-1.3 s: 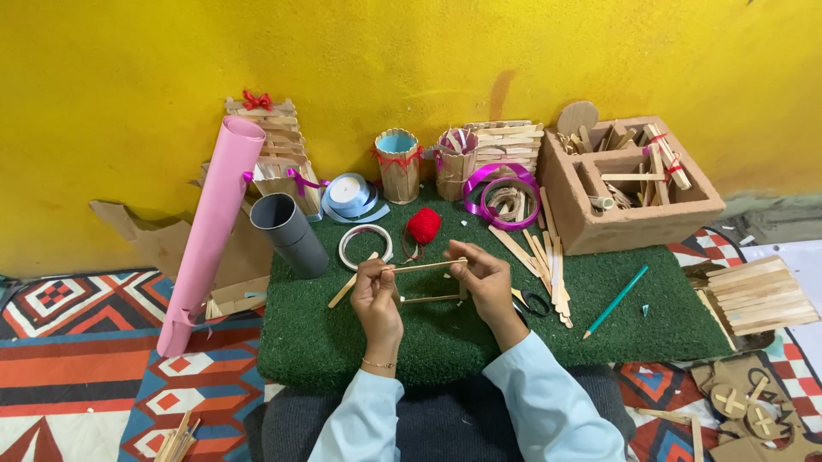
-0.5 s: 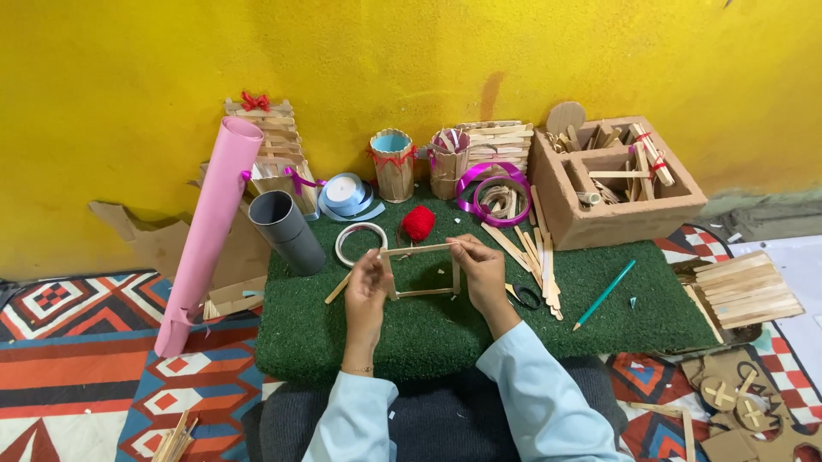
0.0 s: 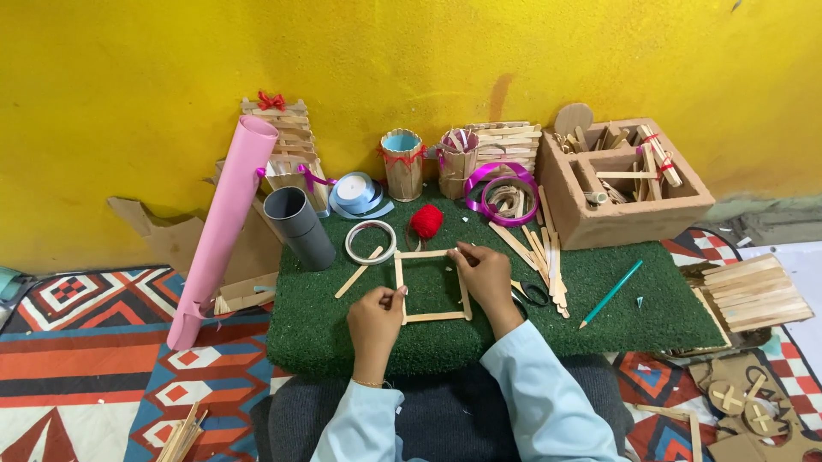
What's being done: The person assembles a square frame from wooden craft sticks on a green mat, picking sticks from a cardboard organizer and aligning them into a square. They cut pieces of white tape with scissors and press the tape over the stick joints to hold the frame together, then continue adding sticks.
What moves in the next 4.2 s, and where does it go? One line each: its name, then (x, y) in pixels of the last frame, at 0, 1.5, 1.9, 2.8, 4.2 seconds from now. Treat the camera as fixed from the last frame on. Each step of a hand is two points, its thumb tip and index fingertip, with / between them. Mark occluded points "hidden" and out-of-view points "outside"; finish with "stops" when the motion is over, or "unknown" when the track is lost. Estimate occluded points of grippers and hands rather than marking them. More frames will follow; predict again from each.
white tape roll: (370, 241) (399, 205) (403, 207) (405, 219) (372, 215)
left hand: (405, 291)/(397, 301) (414, 231)/(410, 225) (416, 233)/(412, 227) (414, 230)/(416, 233) (400, 231)/(400, 219)
right hand: (451, 253)/(459, 243) (428, 205)/(425, 197) (421, 222)/(419, 216) (420, 229)/(420, 224) (425, 227)/(430, 201)

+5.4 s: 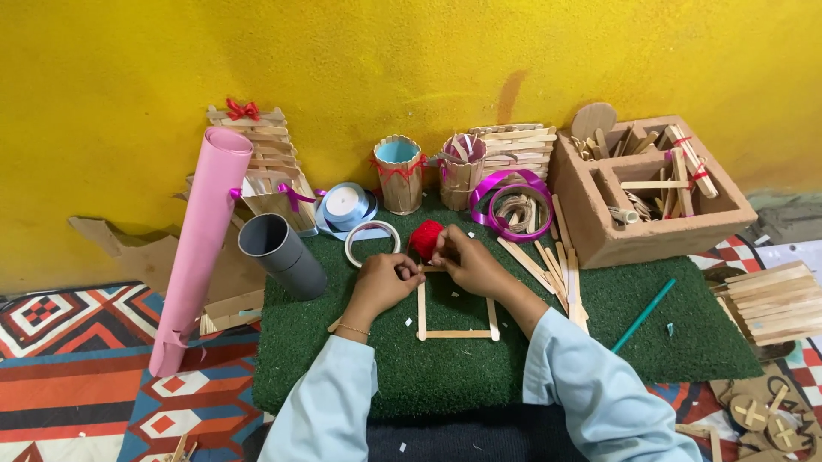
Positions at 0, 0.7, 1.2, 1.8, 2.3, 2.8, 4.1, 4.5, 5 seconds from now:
square craft stick frame: (457, 302) (440, 306) (439, 307) (439, 311) (438, 312) (437, 309) (451, 302) stops
white tape roll: (372, 244) (372, 244) (372, 244) (372, 244) (372, 244) (372, 244) (411, 242) stops
left hand: (418, 281)/(415, 276) (430, 269)/(431, 252) (430, 269)/(432, 256) (434, 271)/(434, 262) (434, 271)/(432, 262) (428, 265)/(428, 260) (424, 268)/(422, 257) (421, 272)/(417, 261) (414, 254)/(414, 250)
right hand: (436, 265)/(437, 247) (440, 253)/(455, 234) (446, 258)/(463, 238) (442, 263)/(466, 247) (437, 265)/(465, 255) (434, 266)/(436, 251) (436, 255)/(431, 245) (432, 259)/(429, 258) (431, 257)/(429, 245)

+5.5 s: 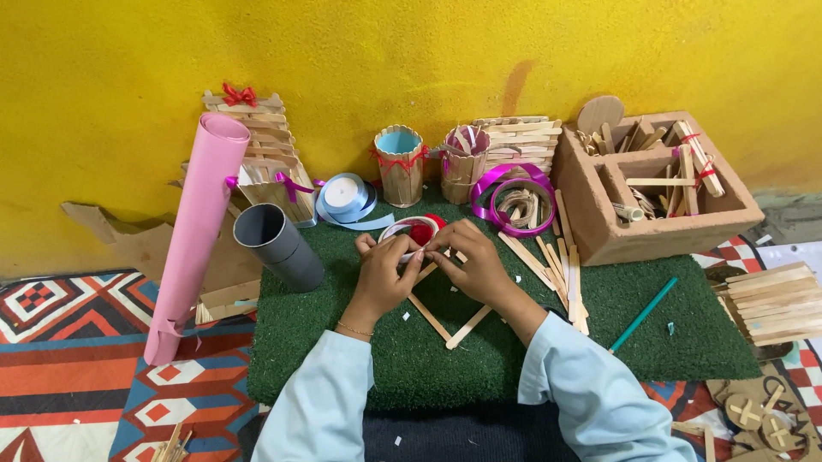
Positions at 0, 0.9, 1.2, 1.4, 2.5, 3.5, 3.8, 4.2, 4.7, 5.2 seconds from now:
square craft stick frame: (450, 296) (450, 296) (450, 296) (450, 296) (425, 208) (402, 198) (401, 201) (408, 207) (403, 215) (402, 202)
white tape roll: (408, 239) (381, 234) stops
left hand: (424, 253)/(420, 254) (397, 245)/(394, 242) (406, 262)/(404, 237) (412, 276)/(402, 278) (399, 245)/(404, 240) (421, 252)/(415, 236) (419, 251)/(418, 237) (422, 257)/(420, 243) (423, 257)/(421, 245) (418, 249)/(416, 237)
right hand: (429, 252)/(426, 248) (464, 222)/(468, 216) (458, 226)/(464, 212) (449, 238)/(464, 200) (484, 213)/(491, 204) (431, 257)/(438, 217) (430, 255)/(449, 228) (431, 254)/(458, 241) (432, 252)/(463, 253) (428, 253)/(438, 240)

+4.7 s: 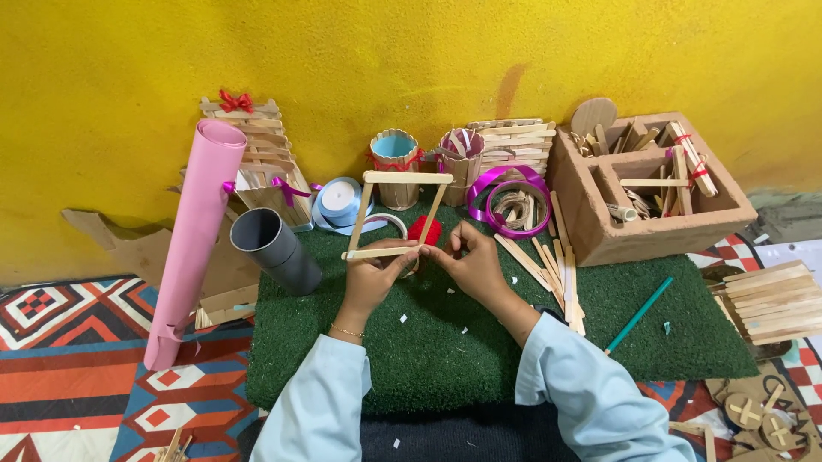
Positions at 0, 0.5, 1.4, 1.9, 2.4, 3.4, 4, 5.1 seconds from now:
square craft stick frame: (398, 214) (397, 202) (403, 201) (407, 203) (405, 204) (399, 199) (399, 198) (426, 224)
left hand: (419, 256)/(417, 244) (414, 249)/(412, 236) (416, 250)/(417, 240) (418, 252)/(419, 242) (416, 251)/(419, 241) (414, 246)/(413, 236) (409, 243)/(410, 233) (388, 235)/(404, 233)
right hand: (428, 251)/(458, 251) (424, 252)/(434, 239) (425, 253)/(426, 245) (423, 256)/(426, 251) (422, 253)/(426, 251) (426, 249)/(427, 243) (431, 242)/(432, 237) (460, 231)/(452, 227)

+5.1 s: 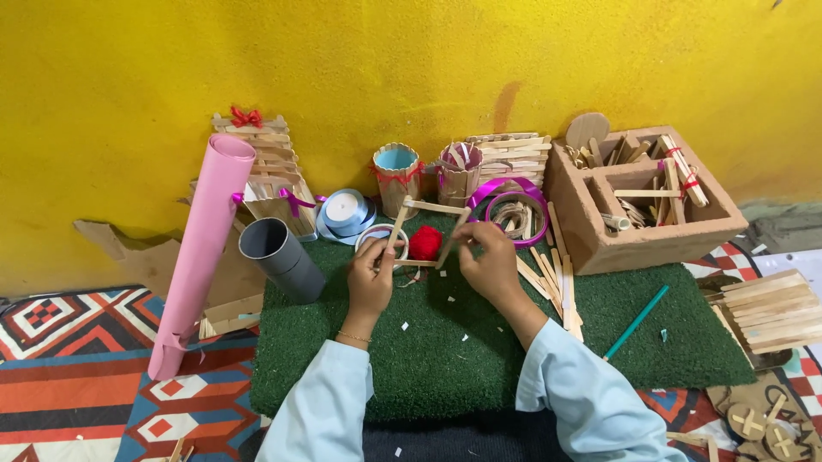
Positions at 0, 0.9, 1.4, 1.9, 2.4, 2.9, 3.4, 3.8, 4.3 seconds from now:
square craft stick frame: (428, 235) (431, 280) stops
left hand: (391, 246)/(406, 244) (424, 270)/(427, 253) (427, 273)/(427, 264) (422, 262)/(427, 261) (422, 265)/(425, 261) (423, 270)/(426, 270) stops
right hand: (461, 242)/(453, 238) (449, 253)/(436, 256) (435, 261)/(426, 260) (433, 260)/(431, 256) (434, 260)/(430, 258) (429, 268)/(429, 264) (429, 268)/(429, 265) (429, 265)/(431, 264) (436, 265)/(432, 265)

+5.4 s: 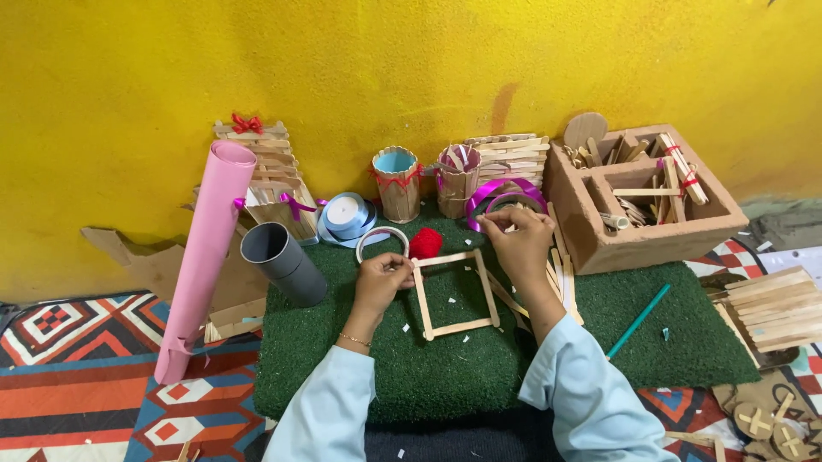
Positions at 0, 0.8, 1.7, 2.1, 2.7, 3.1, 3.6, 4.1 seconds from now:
wooden craft stick: hidden (355, 318) (420, 288) (416, 294) (417, 297) (418, 296) (417, 300) (416, 304)
left hand: (410, 264)/(412, 262) (379, 294)/(375, 291) (397, 260)/(395, 251) (362, 259)/(372, 243) (404, 265)/(400, 270) (390, 257)/(395, 271) (395, 283)/(398, 281) (401, 287)/(401, 283)
right hand: (480, 219)/(483, 217) (479, 236)/(470, 230) (422, 285)/(411, 271) (421, 297)/(415, 275) (418, 297)/(417, 282) (424, 298)/(419, 279) (422, 300)/(422, 290) (419, 301)/(419, 296)

